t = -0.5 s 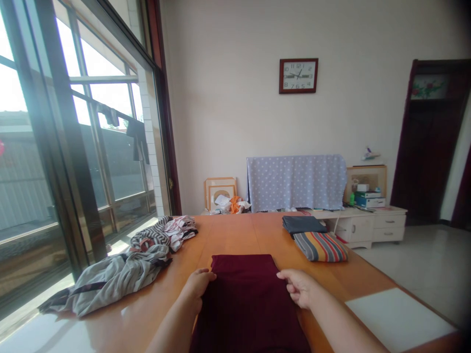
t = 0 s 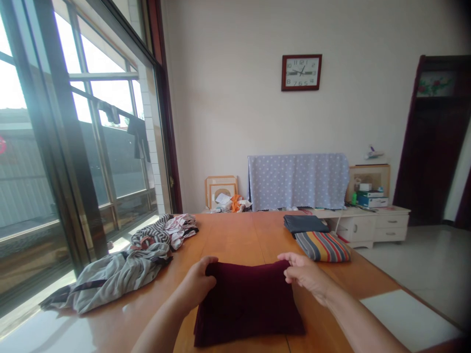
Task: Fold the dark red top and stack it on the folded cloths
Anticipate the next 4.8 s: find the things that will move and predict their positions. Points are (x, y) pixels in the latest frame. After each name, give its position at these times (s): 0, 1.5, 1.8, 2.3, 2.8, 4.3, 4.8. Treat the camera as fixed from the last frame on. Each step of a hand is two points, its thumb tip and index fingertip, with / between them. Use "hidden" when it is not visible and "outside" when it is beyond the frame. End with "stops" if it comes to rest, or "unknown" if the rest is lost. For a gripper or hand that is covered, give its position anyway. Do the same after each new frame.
dark red top: (249, 300) (253, 290) (255, 291) (254, 292) stops
left hand: (212, 283)/(219, 261) (211, 283)/(212, 284) (228, 275)/(226, 260) (222, 297)/(229, 292) (224, 274)/(225, 264) (223, 268)/(220, 260) (251, 282)/(251, 268)
right hand: (287, 274)/(278, 260) (301, 283)/(296, 280) (284, 272)/(280, 255) (289, 286)/(282, 280) (278, 266)/(275, 256) (283, 261)/(281, 250) (253, 280)/(253, 265)

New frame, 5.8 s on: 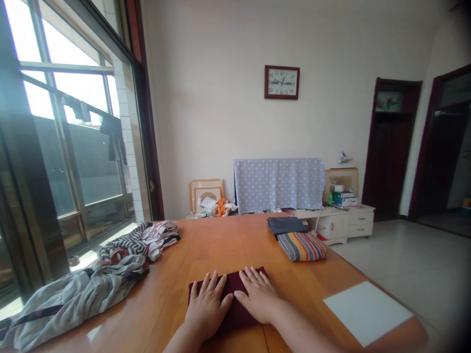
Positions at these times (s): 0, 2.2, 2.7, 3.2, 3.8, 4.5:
dark red top: (231, 298) (232, 298) (235, 302) (242, 295) (288, 243) (300, 241)
right hand: (238, 292)/(241, 271) (263, 295)/(267, 289) (266, 297)/(268, 292) (274, 283)/(274, 278) (312, 237)/(309, 233) (323, 232)/(323, 232)

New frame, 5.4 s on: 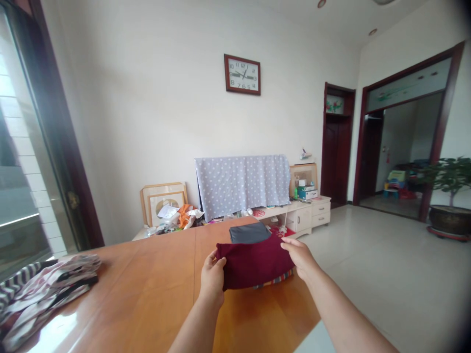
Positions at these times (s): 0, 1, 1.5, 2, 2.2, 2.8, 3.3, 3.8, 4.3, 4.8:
dark red top: (255, 263) (167, 320) (174, 313) (162, 330) (156, 338) outside outside outside outside outside
left hand: (226, 258)/(220, 250) (123, 322)/(118, 310) (129, 323)/(140, 293) (120, 343)/(138, 303) outside/(119, 345) outside outside outside outside outside
right hand: (281, 245)/(280, 239) (202, 291)/(204, 295) (206, 284)/(204, 284) (187, 334)/(181, 327) outside/(189, 350) outside outside outside outside outside

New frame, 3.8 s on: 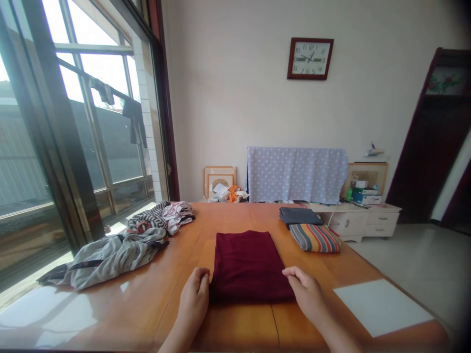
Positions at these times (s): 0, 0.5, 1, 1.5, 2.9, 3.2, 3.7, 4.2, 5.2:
dark red top: (249, 267) (249, 265) (228, 267) (216, 272) (210, 280) (211, 277) (210, 276) (223, 270) (243, 270)
left hand: (209, 273)/(211, 277) (230, 280)/(221, 267) (199, 276)/(197, 272) (180, 277)/(172, 291) (191, 281)/(192, 279) (209, 294)/(215, 285) (210, 296)/(213, 284) (216, 287)/(213, 276) (290, 287)/(293, 269)
right hand: (289, 278)/(283, 274) (271, 281)/(270, 266) (247, 293)/(248, 274) (233, 300)/(234, 283) (218, 262)/(217, 267) (201, 253)/(207, 261) (200, 265)/(205, 257) unknown

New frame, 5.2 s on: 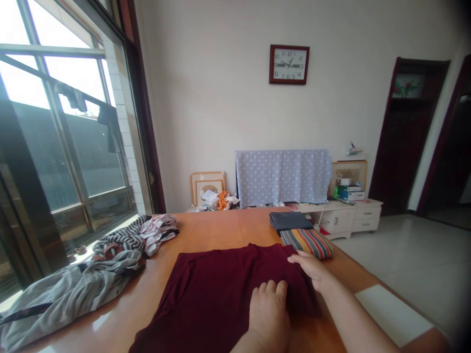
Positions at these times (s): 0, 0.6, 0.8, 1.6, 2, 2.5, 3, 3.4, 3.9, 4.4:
dark red top: (230, 296) (232, 296) (229, 297) (216, 301) (219, 300) (223, 282) (222, 282) (220, 299) (217, 304) (219, 301)
left hand: (284, 314)/(286, 289) (300, 320)/(301, 306) (291, 333)/(295, 321) (241, 294)/(239, 291) (238, 261)/(232, 258) (236, 256)/(236, 244) (254, 259)/(251, 250) (210, 263)/(207, 257) (173, 291)/(161, 303) (181, 292)/(175, 295)
right hand: (290, 261)/(286, 252) (290, 263)/(284, 255) (278, 260)/(271, 248) (260, 262)/(256, 267) (252, 298)/(247, 277) (254, 302)/(259, 279) (252, 300)/(255, 276) (252, 300)/(254, 278) (245, 302)/(249, 280) (246, 300)/(249, 280)

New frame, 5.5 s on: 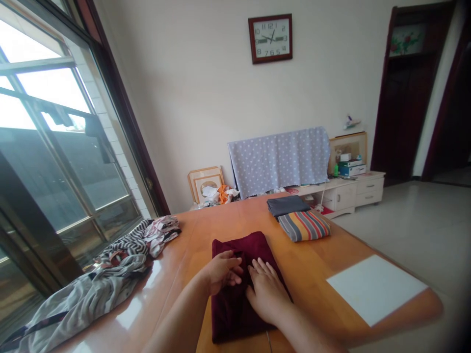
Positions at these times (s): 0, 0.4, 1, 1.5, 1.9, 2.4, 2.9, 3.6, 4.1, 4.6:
dark red top: (245, 283) (244, 283) (245, 284) (243, 285) (245, 284) (244, 283) (247, 270) (246, 276) (245, 283) (243, 285)
left hand: (242, 259)/(240, 255) (236, 287)/(233, 273) (250, 311)/(252, 306) (238, 294)/(238, 292) (239, 293)/(241, 294) (231, 276)/(235, 275) (233, 243)/(236, 240) (249, 265)/(246, 252) (241, 292)/(246, 289) (238, 311)/(246, 304)
right hand: (251, 287)/(248, 266) (249, 297)/(245, 265) (262, 274)/(253, 260) (253, 286)/(251, 271) (255, 288)/(249, 277) (255, 297)/(250, 299) (258, 297)/(250, 295) (258, 297)/(252, 298) (266, 298)/(260, 297) (269, 313)/(259, 311)

